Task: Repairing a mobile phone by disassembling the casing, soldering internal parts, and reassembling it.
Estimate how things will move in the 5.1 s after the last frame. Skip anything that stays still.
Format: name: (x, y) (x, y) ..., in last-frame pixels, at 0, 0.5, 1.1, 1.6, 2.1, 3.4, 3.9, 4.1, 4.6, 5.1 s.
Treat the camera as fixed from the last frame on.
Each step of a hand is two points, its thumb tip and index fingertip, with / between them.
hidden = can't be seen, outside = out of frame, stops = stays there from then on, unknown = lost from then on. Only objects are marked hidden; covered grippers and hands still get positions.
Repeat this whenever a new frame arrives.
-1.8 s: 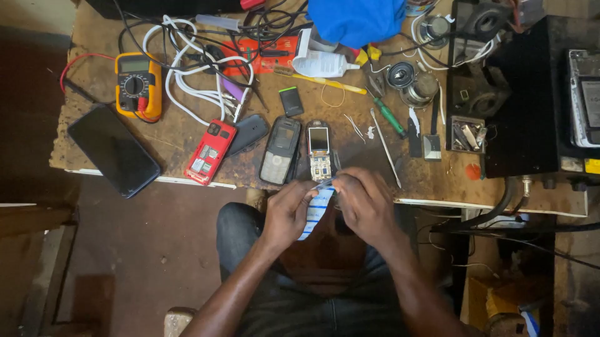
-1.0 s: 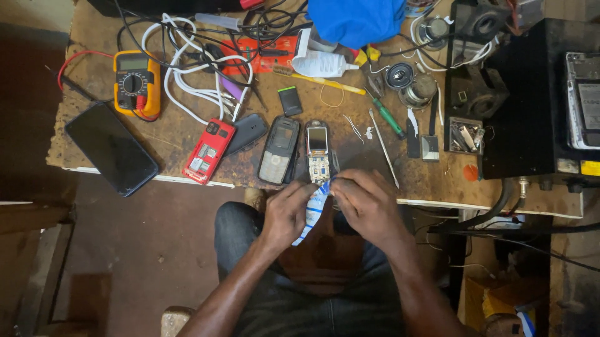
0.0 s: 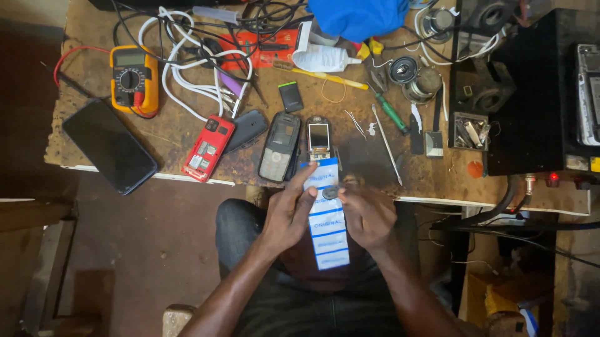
blue and white packet strip: (327, 214) (321, 211) (299, 115) (248, 50) stops
small oval phone speaker: (330, 193) (327, 191) (381, 172) (366, 179) (332, 171) (324, 173) (323, 174) (314, 169) stops
left hand: (310, 190)/(317, 161) (323, 197)/(326, 178) (271, 131)/(260, 105) (291, 97)/(240, 50) (337, 184)/(329, 163) (329, 178)/(327, 165) (326, 179)/(324, 164) (316, 175)/(314, 161) stops
right hand: (344, 196)/(336, 192) (336, 197)/(335, 191) (389, 173)/(395, 170) (374, 180)/(380, 176) (340, 171)/(352, 166) (342, 168)/(340, 160) (346, 168)/(348, 155) (343, 169)/(344, 160) (338, 178)/(335, 165) (373, 163)/(367, 154)

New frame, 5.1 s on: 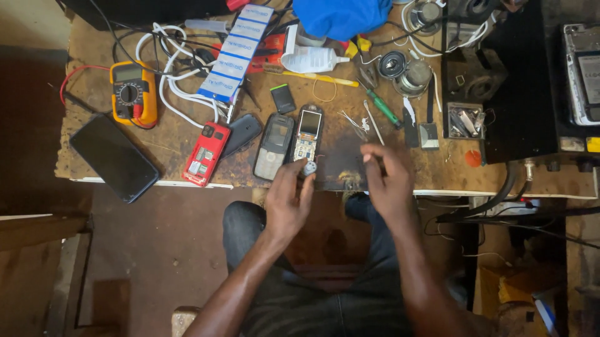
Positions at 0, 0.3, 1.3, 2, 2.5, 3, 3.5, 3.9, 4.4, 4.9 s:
small oval phone speaker: (309, 168) (328, 176) hidden (323, 173) stops
black-handled soldering iron: hidden hidden hidden hidden hidden hidden (527, 226) (383, 194) (298, 206) (326, 213)
left hand: (311, 175)/(307, 161) (331, 183)/(328, 170) (364, 187)/(366, 182) (537, 202)/(547, 193) (537, 201)/(548, 190) (573, 221)/(575, 208) (512, 251)/(501, 238) (409, 208)/(417, 208) (306, 220)/(314, 219) (331, 228)/(336, 228)
right hand: (366, 157)/(360, 149) (347, 171)/(346, 160) (407, 187)/(404, 174) (549, 192)/(550, 187) outside outside (558, 268)/(550, 244) (411, 241)/(398, 228) (360, 200)/(354, 193) (359, 149)/(355, 138)

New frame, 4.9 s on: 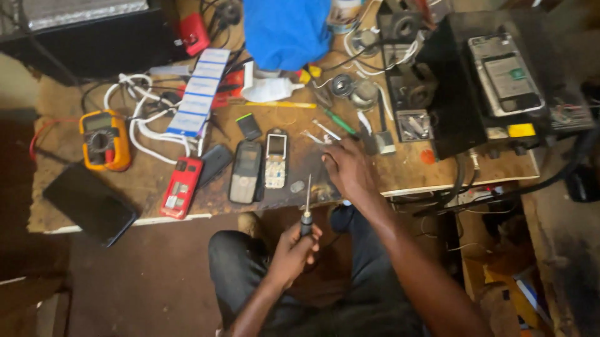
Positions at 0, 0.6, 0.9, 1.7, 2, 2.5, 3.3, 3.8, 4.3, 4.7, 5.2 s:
small oval phone speaker: (297, 186) (297, 186) (297, 186) (297, 186) (297, 186) (297, 186) (297, 186) (297, 186) (297, 186) (297, 186) (314, 155)
black-handled soldering iron: (307, 223) (307, 216) (306, 212) (344, 187) (363, 179) (358, 189) (351, 190) (320, 196) (303, 201) (301, 218) (303, 220)
large black smartphone: (89, 204) (89, 204) (89, 204) (89, 204) (89, 189) (86, 195) stops
small piece of solder wire: hidden hidden (333, 161) (354, 186) (373, 175) (368, 185) (362, 186) (332, 193) (338, 197) (336, 193) (333, 188)
left hand: (313, 237)/(319, 237) (315, 230)/(320, 229) (315, 222)/(323, 217) (301, 221)/(295, 196) (117, 194)/(59, 198) (106, 182)/(51, 185) (105, 180)/(39, 178) (320, 227)/(320, 212) (315, 209)/(317, 212) (307, 225)/(312, 230) (310, 227)/(314, 231)
right hand: (329, 159)/(324, 149) (328, 163)/(336, 169) (334, 165)/(344, 177) (357, 196)/(354, 198) (377, 189)/(373, 190) (372, 194)/(369, 198) (367, 196)/(363, 197) (337, 202)/(335, 206) (343, 203)/(339, 203) (329, 180)/(323, 178) (327, 169)/(322, 166)

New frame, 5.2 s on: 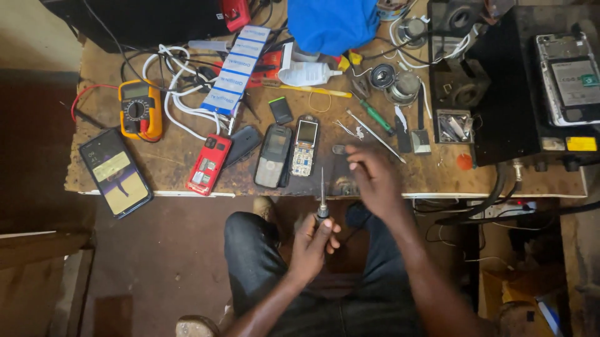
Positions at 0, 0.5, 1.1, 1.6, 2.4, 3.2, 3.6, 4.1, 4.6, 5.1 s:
black-handled soldering iron: (322, 214) (337, 223) (340, 226) stops
small piece of solder wire: (356, 185) (354, 180) (349, 183) stops
left hand: (329, 222)/(332, 226) (340, 231)/(343, 236) (345, 231)/(343, 237) (348, 232)/(343, 238) (350, 234)/(345, 235) stops
right hand: (353, 165)/(348, 161) (361, 179)/(361, 171) (358, 184)/(353, 179) (356, 187)/(352, 185) (353, 183)/(350, 183) stops

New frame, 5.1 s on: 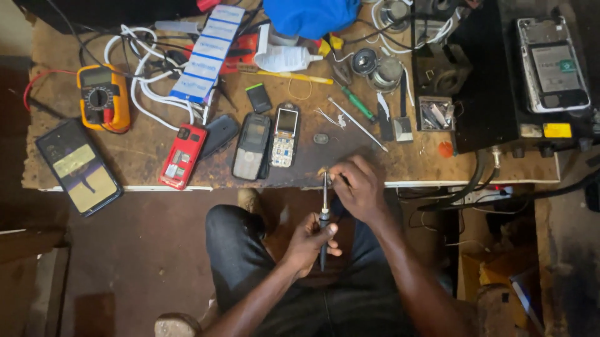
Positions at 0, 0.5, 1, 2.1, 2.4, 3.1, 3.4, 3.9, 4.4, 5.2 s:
left hand: (336, 224)/(331, 224) (335, 224)/(328, 227) (335, 223)/(333, 224) (333, 222)/(334, 224) (333, 223)/(335, 225) (330, 221)/(337, 226) (326, 222)/(339, 230) (322, 221)/(336, 224) (318, 220)/(333, 225) (317, 218)/(333, 226)

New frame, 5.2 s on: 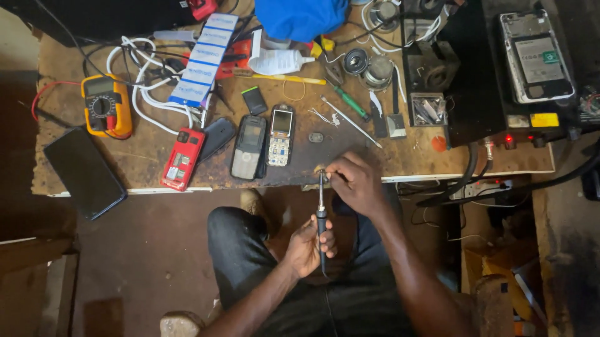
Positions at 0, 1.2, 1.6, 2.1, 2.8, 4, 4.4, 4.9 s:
left hand: (314, 217)/(330, 225) (315, 219)/(330, 225) (320, 222)/(334, 225) (321, 222)/(333, 223) (321, 220)/(337, 224) (322, 220)/(336, 224) (323, 220)/(336, 224) (327, 222)/(330, 227)

